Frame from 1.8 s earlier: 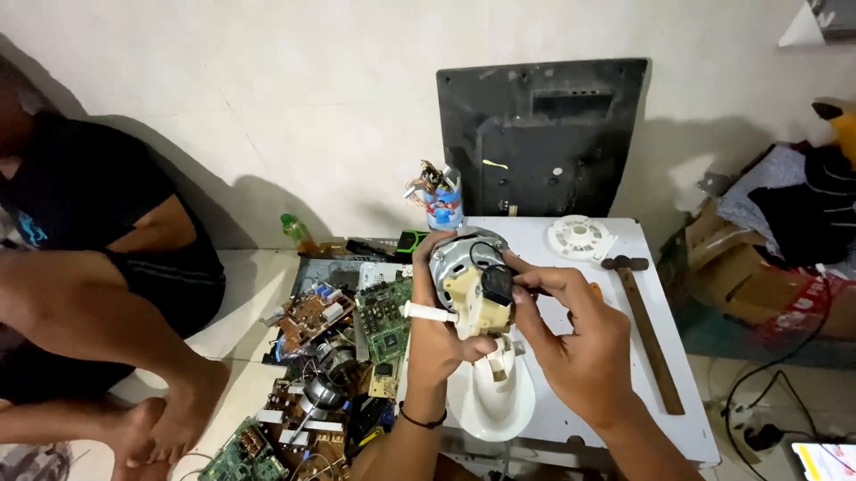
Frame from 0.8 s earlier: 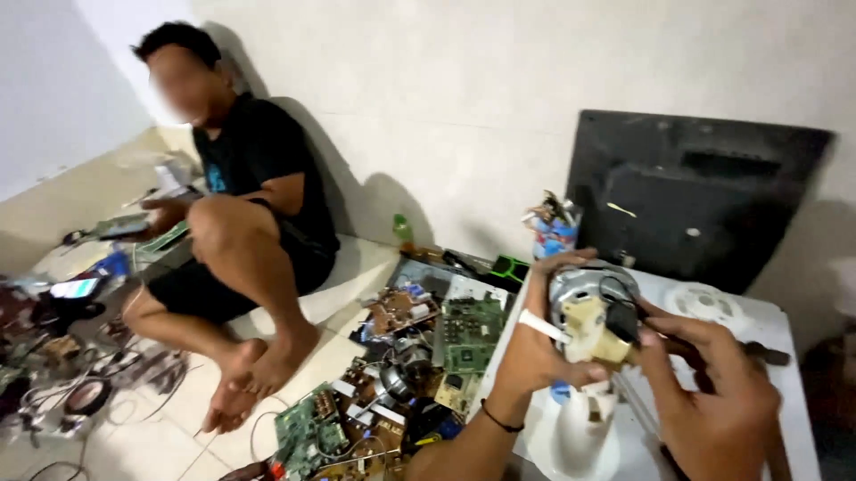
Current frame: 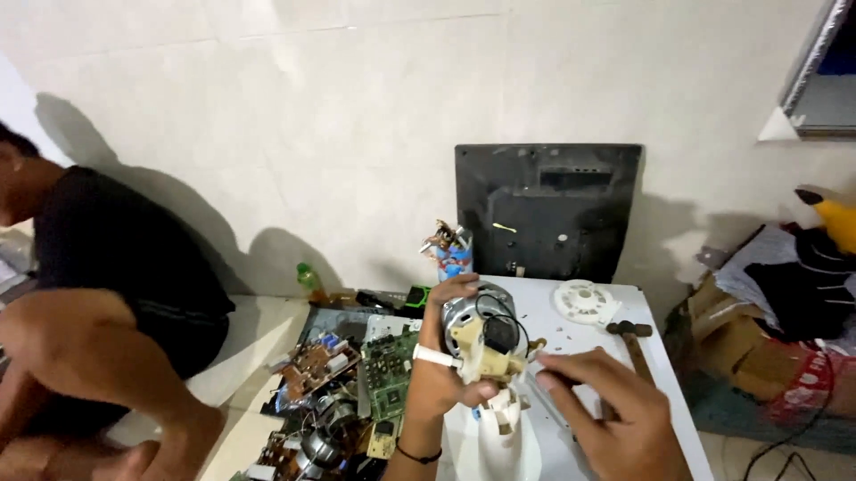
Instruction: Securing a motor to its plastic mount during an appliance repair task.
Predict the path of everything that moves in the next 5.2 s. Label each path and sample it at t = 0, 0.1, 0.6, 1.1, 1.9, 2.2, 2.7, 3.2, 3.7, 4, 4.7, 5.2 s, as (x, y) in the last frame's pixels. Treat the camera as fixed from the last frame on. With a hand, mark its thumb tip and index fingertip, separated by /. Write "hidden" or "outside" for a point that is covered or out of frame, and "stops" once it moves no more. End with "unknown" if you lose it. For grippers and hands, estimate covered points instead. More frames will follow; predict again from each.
metal fan motor with cream plastic gearbox: (481, 337) (485, 333) (504, 284) (506, 287) (510, 287) (508, 283) stops
left hand: (494, 380)/(474, 292) (496, 382)/(475, 294) (520, 315)/(499, 248) (501, 337)/(500, 254) (516, 328)/(493, 252) (516, 334)/(496, 253) (509, 319)/(500, 251) (509, 313)/(500, 250) (509, 315)/(499, 252) (512, 316)/(499, 252) (522, 341)/(499, 249) (528, 331)/(499, 253)
right hand: (544, 382)/(537, 356) (531, 389)/(533, 352) (539, 328)/(538, 299) (538, 325)/(534, 299) (585, 313)/(567, 309) (531, 331)/(540, 292) (530, 317)/(538, 294) (531, 319)/(537, 297) (528, 321)/(530, 299) (530, 322)/(531, 304) (535, 313)/(539, 287) (533, 317)/(541, 294)

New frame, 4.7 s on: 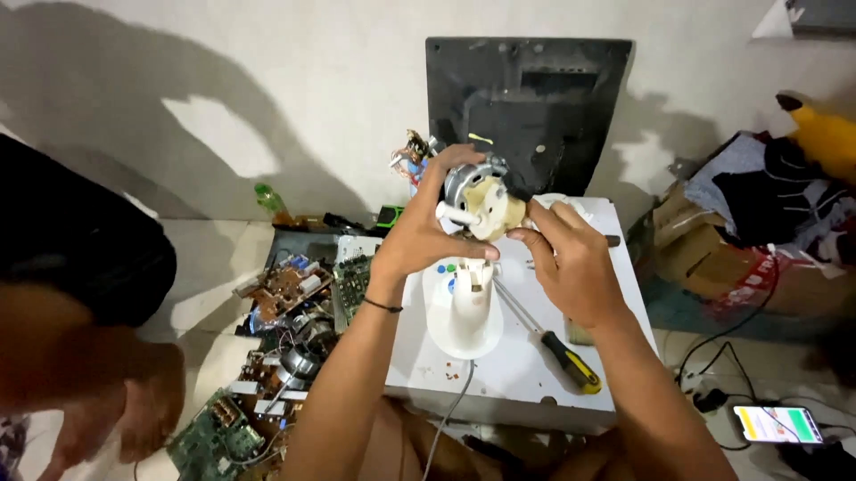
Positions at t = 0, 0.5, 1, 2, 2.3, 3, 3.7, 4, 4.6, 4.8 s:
left hand: (503, 256)/(481, 156) (511, 246)/(481, 160) (514, 247)/(479, 162) (506, 251)/(476, 162) (493, 271)/(473, 160) (492, 257)/(479, 167) (463, 195)/(466, 157) (462, 183)/(471, 155) stops
right hand: (517, 227)/(521, 200) (514, 232)/(523, 207) (511, 232)/(514, 207) (506, 238)/(522, 206) (510, 239)/(523, 208) (500, 249)/(504, 249) (510, 220)/(502, 258) (512, 225)/(505, 252) (510, 222)/(507, 254) (509, 225)/(505, 260)

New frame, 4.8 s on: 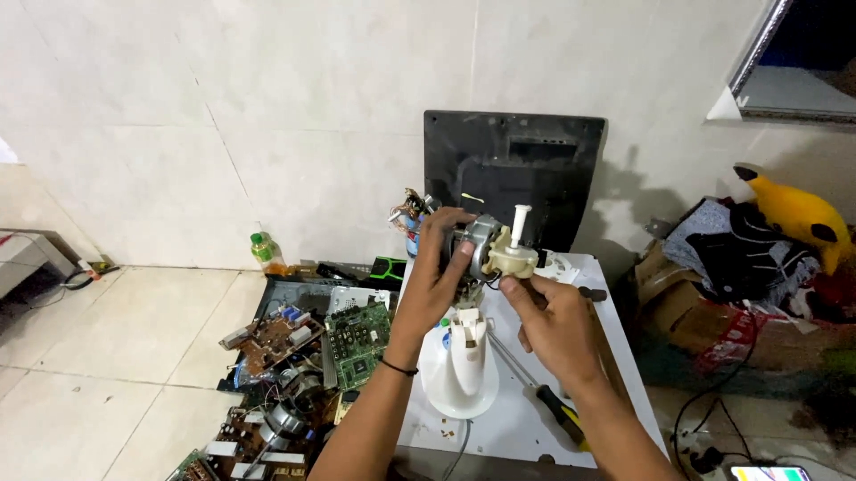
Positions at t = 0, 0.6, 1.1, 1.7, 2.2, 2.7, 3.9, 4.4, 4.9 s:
metal fan motor with cream plastic gearbox: (488, 250) (489, 251) (489, 253) (491, 257) (491, 258) (489, 259) (475, 256) stops
left hand: (467, 240)/(473, 220) (461, 238)/(472, 218) (465, 241)/(472, 219) (458, 239)/(473, 215) (457, 245)/(477, 225) (456, 234)/(475, 215) (505, 296)/(452, 214) (467, 284)/(449, 214) (470, 293)/(439, 211)
right hand: (507, 276)/(504, 309) (506, 279)/(506, 303) (505, 279)/(510, 295) (501, 288)/(519, 294) (508, 296)/(532, 283) (517, 286)/(534, 280) (500, 295)/(511, 279) (529, 314)/(523, 300) (476, 293)/(498, 246)

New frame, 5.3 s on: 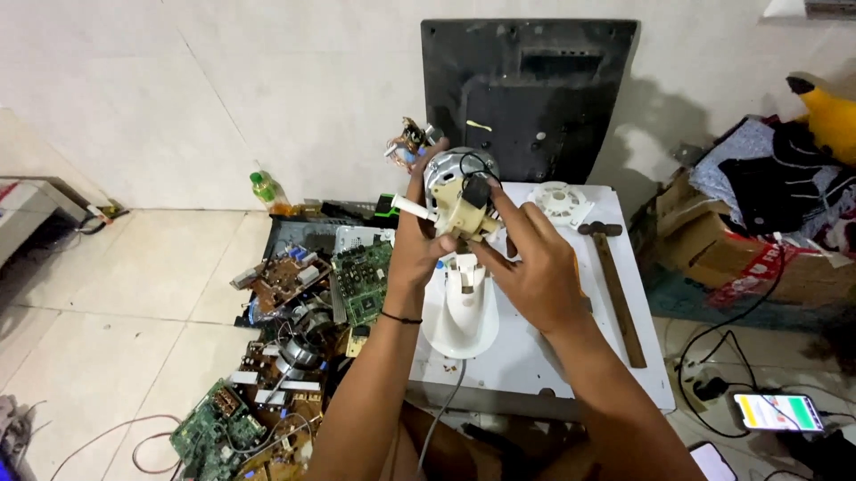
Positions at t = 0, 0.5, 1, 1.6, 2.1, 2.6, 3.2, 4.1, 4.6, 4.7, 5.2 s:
left hand: (452, 249)/(435, 137) (447, 236)/(437, 140) (445, 242)/(439, 153) (473, 247)/(446, 166) (458, 252)/(435, 156) (423, 210)/(427, 161) (450, 206)/(430, 162) (470, 247)/(428, 159) (457, 248)/(441, 159) (453, 250)/(439, 159) (438, 265)/(448, 158)
right hand: (474, 236)/(485, 184) (498, 228)/(496, 214) (485, 242)/(498, 224) (497, 244)/(537, 245) (481, 240)/(504, 214) (487, 242)/(508, 215) (491, 233)/(509, 231) (496, 239)/(521, 210) (477, 269)/(492, 224) (497, 273)/(500, 236) (502, 227)/(495, 177)

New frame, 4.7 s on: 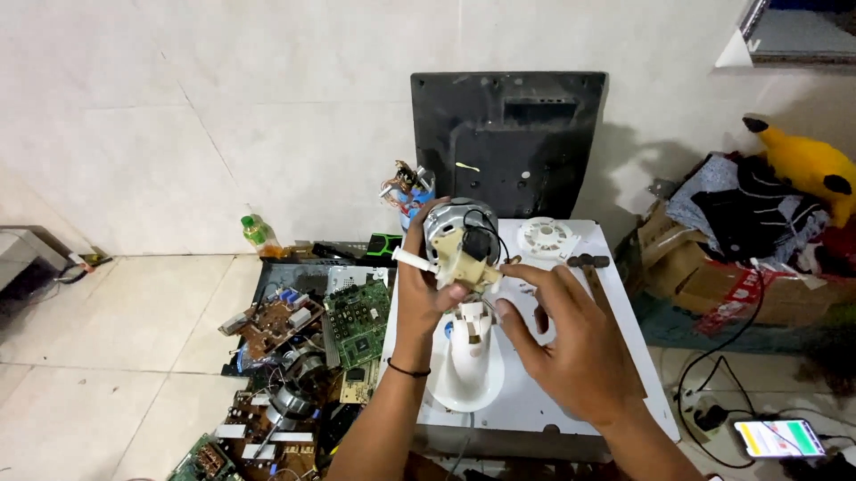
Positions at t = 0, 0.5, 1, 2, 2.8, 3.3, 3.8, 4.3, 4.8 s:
metal fan motor with cream plastic gearbox: (463, 246) (466, 246) (463, 247) (462, 254) (467, 252) (471, 247) (473, 248) (472, 246) (482, 243)
left hand: (461, 286)/(441, 200) (448, 301)/(449, 199) (455, 320)/(445, 197) (437, 296)/(446, 202) (434, 299)/(435, 212) (449, 298)/(446, 203) (478, 300)/(440, 204) (485, 282)/(441, 205) (480, 278)/(443, 208)
right hand: (502, 307)/(502, 271) (504, 263)/(495, 216) (501, 255)/(488, 231) (526, 362)/(516, 373) unknown

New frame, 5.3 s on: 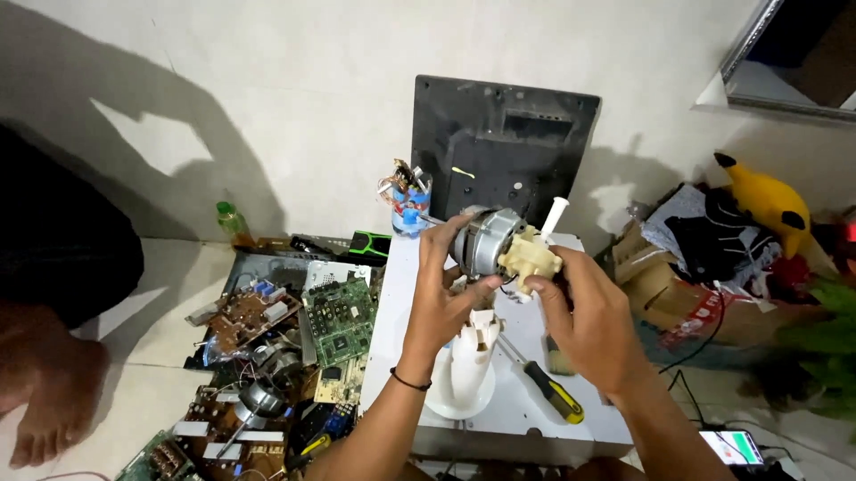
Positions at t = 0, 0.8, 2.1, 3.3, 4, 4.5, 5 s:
metal fan motor with cream plastic gearbox: (506, 249) (510, 246) (505, 253) (499, 254) (494, 253) (495, 254) (484, 257)
left hand: (504, 276)/(467, 214) (504, 278)/(471, 216) (539, 297)/(480, 205) (523, 300)/(471, 202) (485, 278)/(471, 206) (484, 270)/(471, 212) (463, 269)/(467, 217)
right hand: (529, 272)/(546, 252) (543, 269)/(551, 275) (519, 289)/(538, 260) (539, 248)/(528, 240) (538, 240)/(520, 238) (539, 249)/(527, 252) (518, 251)/(518, 250)

